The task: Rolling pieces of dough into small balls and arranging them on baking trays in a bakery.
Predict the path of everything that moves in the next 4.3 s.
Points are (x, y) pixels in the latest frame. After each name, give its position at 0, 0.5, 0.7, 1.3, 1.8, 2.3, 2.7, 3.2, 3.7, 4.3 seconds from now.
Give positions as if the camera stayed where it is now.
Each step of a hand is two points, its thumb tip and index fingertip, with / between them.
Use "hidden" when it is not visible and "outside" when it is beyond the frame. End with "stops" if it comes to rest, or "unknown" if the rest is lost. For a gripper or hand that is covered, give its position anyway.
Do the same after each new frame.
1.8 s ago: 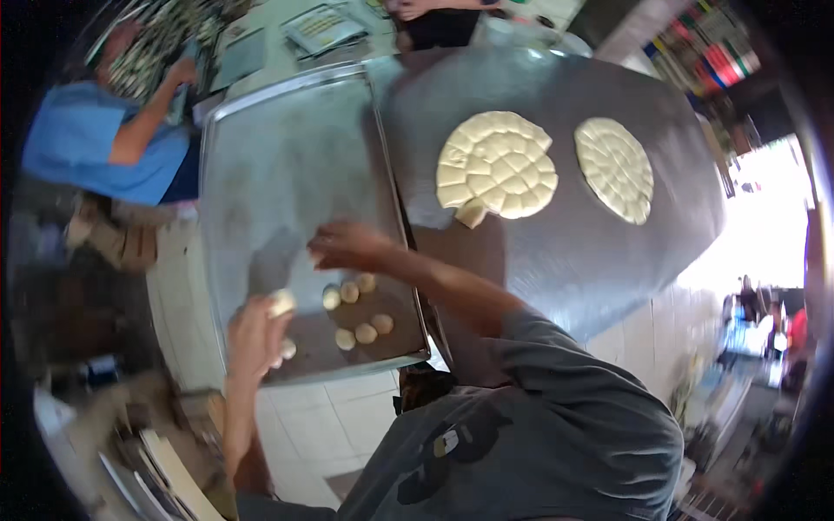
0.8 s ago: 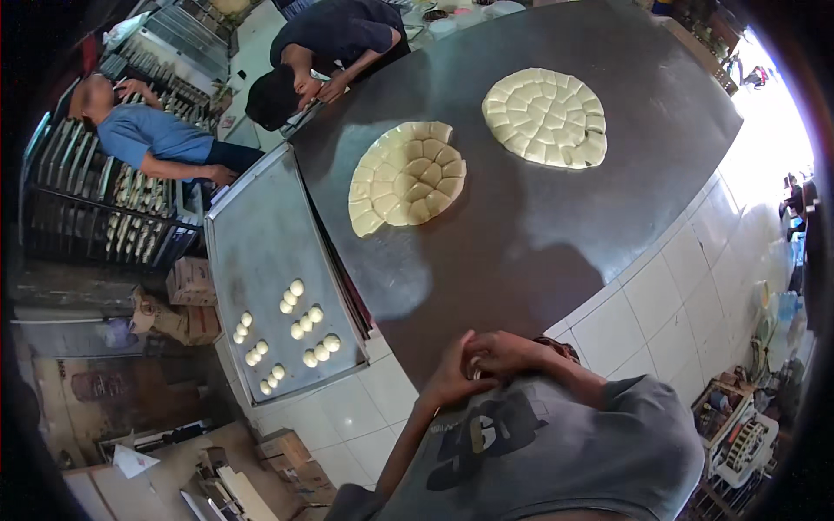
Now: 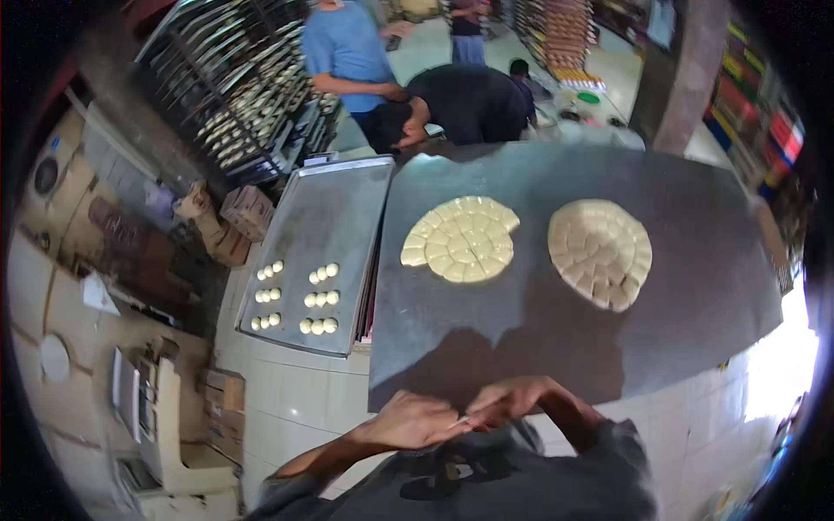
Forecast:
small dough ball: hidden (407, 330) (399, 363) (418, 374) (426, 331) stops
small dough ball: hidden (519, 326) (517, 364) (508, 351) (455, 328) stops
small dough ball: hidden hidden hidden hidden hidden hidden hidden hidden (397, 335) (390, 372)
left hand: (454, 420)/(442, 407) (436, 344)/(435, 329) (430, 358)/(426, 358) (455, 376)/(447, 370) (430, 286)/(428, 275) (435, 384)/(424, 391) (444, 388)/(436, 368) (466, 353)/(461, 348) (425, 340)/(428, 320) (422, 352)/(418, 348)
right hand: (487, 409)/(478, 414) (517, 348)/(525, 331) (527, 363)/(532, 354) (534, 353)/(542, 353) (533, 370)/(543, 359) (464, 373)/(466, 356) (433, 386)/(429, 380) (466, 340)/(456, 325) (569, 341)/(564, 328) (559, 373)/(565, 363)

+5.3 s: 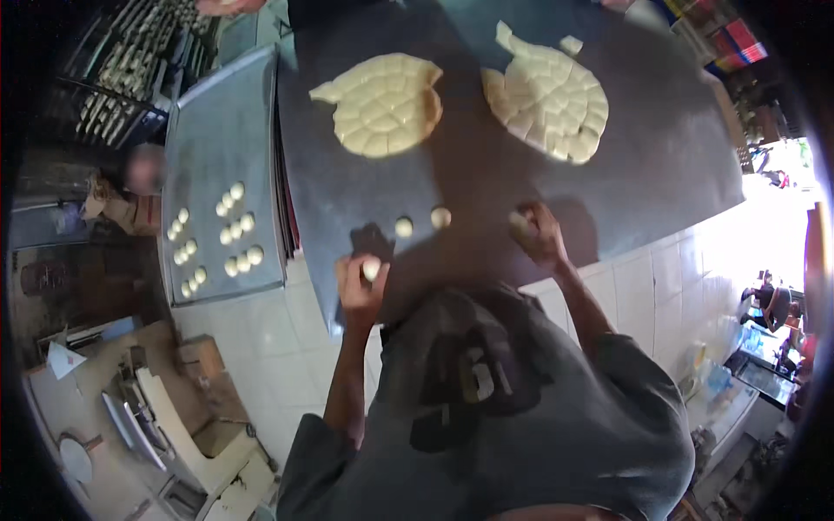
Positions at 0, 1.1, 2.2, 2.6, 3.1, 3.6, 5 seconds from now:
small dough ball: (404, 227) (404, 227) (404, 227) (404, 227) (404, 227) (404, 227) (304, 215)
small dough ball: (440, 218) (440, 218) (440, 218) (440, 218) (440, 218) (440, 218) (318, 143)
small dough ball: (371, 268) (388, 243) (388, 243) (388, 243) (388, 243) (388, 243) hidden
small dough ball: (520, 221) (472, 212) (472, 212) (472, 212) (472, 212) (472, 212) hidden
left hand: (388, 268)/(378, 259) (393, 249)/(387, 242) (439, 281)/(424, 278) (388, 270)/(383, 259) (371, 246)/(367, 243) (384, 259)/(379, 256) (347, 214)/(346, 204)
right hand: (517, 233)/(520, 211) (509, 144)/(498, 148) (440, 259)/(430, 257) (513, 228)/(515, 214) (541, 194)/(544, 189) (529, 188)/(531, 184) (375, 148)/(358, 123)

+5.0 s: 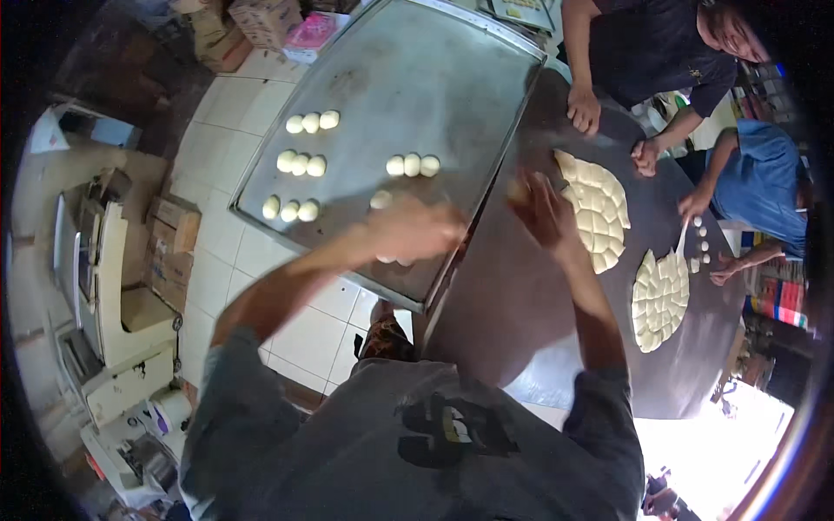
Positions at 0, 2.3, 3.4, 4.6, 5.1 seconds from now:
small dough ball: hidden hidden (467, 333) (514, 347) (528, 358)
small dough ball: hidden hidden (588, 364) (576, 348) (576, 348)
left hand: (451, 238)/(453, 225) (447, 321)/(460, 306) (449, 327)/(447, 309) (488, 331)/(488, 306) (504, 349)/(509, 330)
right hand: (514, 206)/(524, 178) (537, 341)/(529, 332) (524, 329)/(536, 318) (593, 317)/(583, 315) (523, 312)/(525, 305)

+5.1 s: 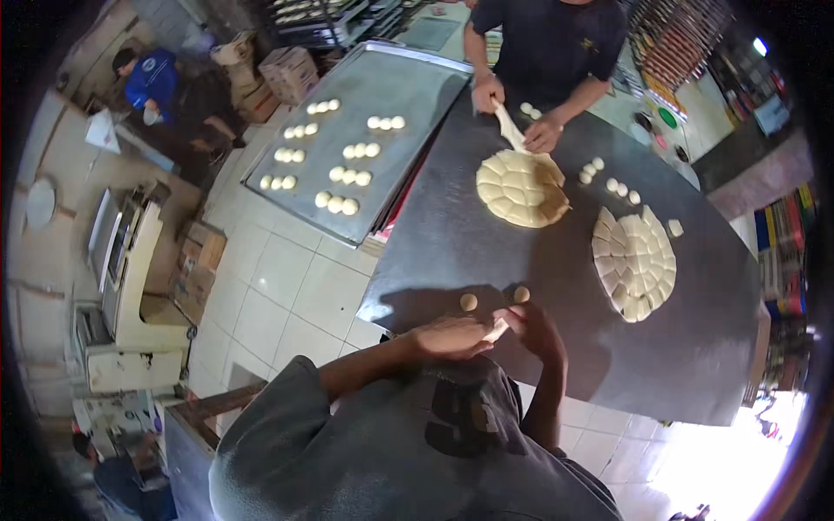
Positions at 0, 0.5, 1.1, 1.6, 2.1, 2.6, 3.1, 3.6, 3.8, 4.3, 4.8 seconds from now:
small dough ball: hidden hidden (435, 250) (425, 277) (440, 290) stops
small dough ball: hidden hidden (567, 311) (563, 342) (560, 322) (553, 309) stops
left hand: (486, 349)/(492, 332) (478, 374)/(475, 365) (440, 275)/(440, 260) (416, 295)/(412, 293) (417, 326)/(414, 312) (379, 330)/(375, 313) (384, 309)/(382, 296) (479, 322)/(477, 292) (492, 339)/(489, 311) (489, 334)/(479, 321) (460, 357)/(452, 353)
right hand: (503, 310)/(506, 306) (492, 372)/(500, 374) (565, 317)/(569, 317) (555, 339)/(558, 341) (534, 347)/(543, 338) (529, 186)/(546, 183) (610, 257)/(616, 263) (485, 306)/(491, 301) (483, 310)/(480, 307) (493, 296)/(494, 289) (456, 349)/(453, 356)

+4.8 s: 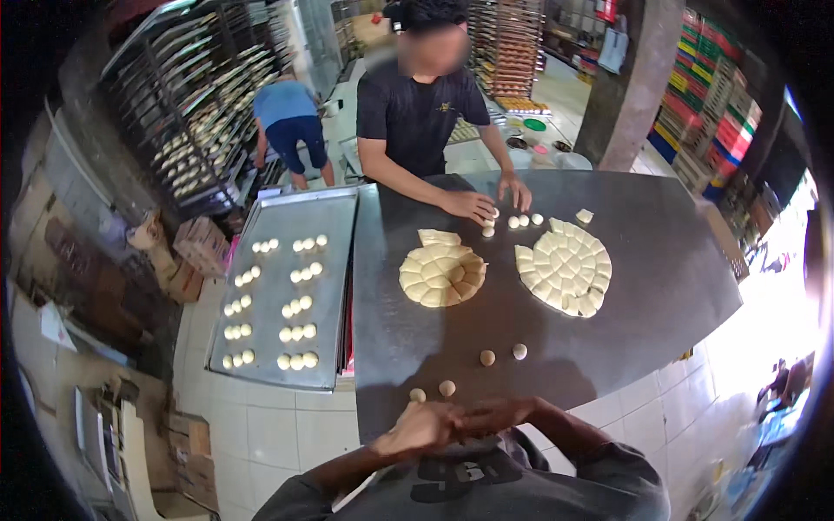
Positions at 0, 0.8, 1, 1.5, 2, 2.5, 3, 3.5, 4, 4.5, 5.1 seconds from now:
small dough ball: (447, 388) (447, 388) (447, 388) (447, 388) (447, 388) (447, 388) (464, 383) (391, 403) (279, 372) (250, 399) (209, 325)
small dough ball: (487, 357) (487, 357) (487, 357) (487, 357) (487, 357) (487, 357) (487, 357) (489, 344) (469, 385) (435, 374) (299, 320)
small dough ball: (417, 396) (417, 396) (417, 396) (417, 396) (417, 396) (417, 396) (373, 397) (334, 396) (299, 394) (268, 425) (221, 361)
small dough ball: (520, 350) (520, 350) (520, 350) (520, 350) (520, 350) (520, 350) hidden hidden hidden hidden (395, 382)
small dough ball: hidden (400, 358) (375, 345) (416, 349) (365, 392) (376, 421) hidden hidden hidden hidden hidden
small dough ball: hidden (552, 392) (582, 375) (563, 371) (566, 352) (536, 355) hidden hidden hidden hidden (432, 417)
left hand: (468, 434)/(459, 434) (409, 352)/(403, 342) (391, 342)/(389, 333) (419, 353)/(416, 349) (377, 400)/(368, 382) (425, 423)/(399, 398) (483, 394)/(475, 379) (438, 413)/(423, 412) (357, 401)/(346, 394) (317, 433)/(311, 433) (278, 399)/(274, 397)
right hand: (461, 429)/(463, 436) (549, 380)/(556, 374) (570, 364)/(578, 359) (558, 362)/(563, 360) (560, 358)/(563, 345) (510, 372)/(507, 344) (529, 356)/(522, 340) (534, 351)/(537, 356) (529, 394)/(539, 387) (514, 385)/(520, 377) (438, 367)/(413, 374)

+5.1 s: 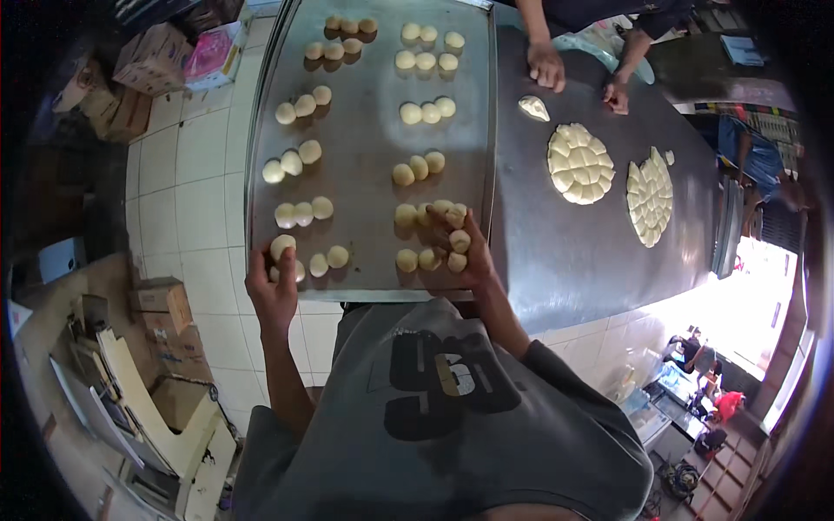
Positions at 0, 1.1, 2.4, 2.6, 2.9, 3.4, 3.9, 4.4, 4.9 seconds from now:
small dough ball: (283, 247) (270, 58) hidden hidden hidden hidden hidden hidden hidden
small dough ball: (456, 218) outside hidden hidden hidden hidden hidden hidden hidden
small dough ball: (276, 272) (244, 89) hidden hidden hidden hidden hidden hidden hidden
strip of dough: hidden hidden (544, 160) (517, 131) (508, 150) (572, 188) (538, 271) (584, 275) hidden
left hand: (292, 251)/(282, 245) (313, 114)/(296, 92) (332, 281)/(340, 289) (338, 295)/(345, 298) (443, 325)/(442, 316) (476, 302)/(476, 289) (525, 277)/(540, 262) (519, 236)/(537, 208) (515, 291)/(521, 265)
right hand: (472, 210)/(441, 210) (456, 7)/outside (549, 182)/(553, 184) (527, 121)/(535, 133) (498, 142)/(496, 146) (585, 213)/(577, 211) (550, 285)/(544, 282) (629, 307)/(623, 300) (514, 275)/(514, 270)

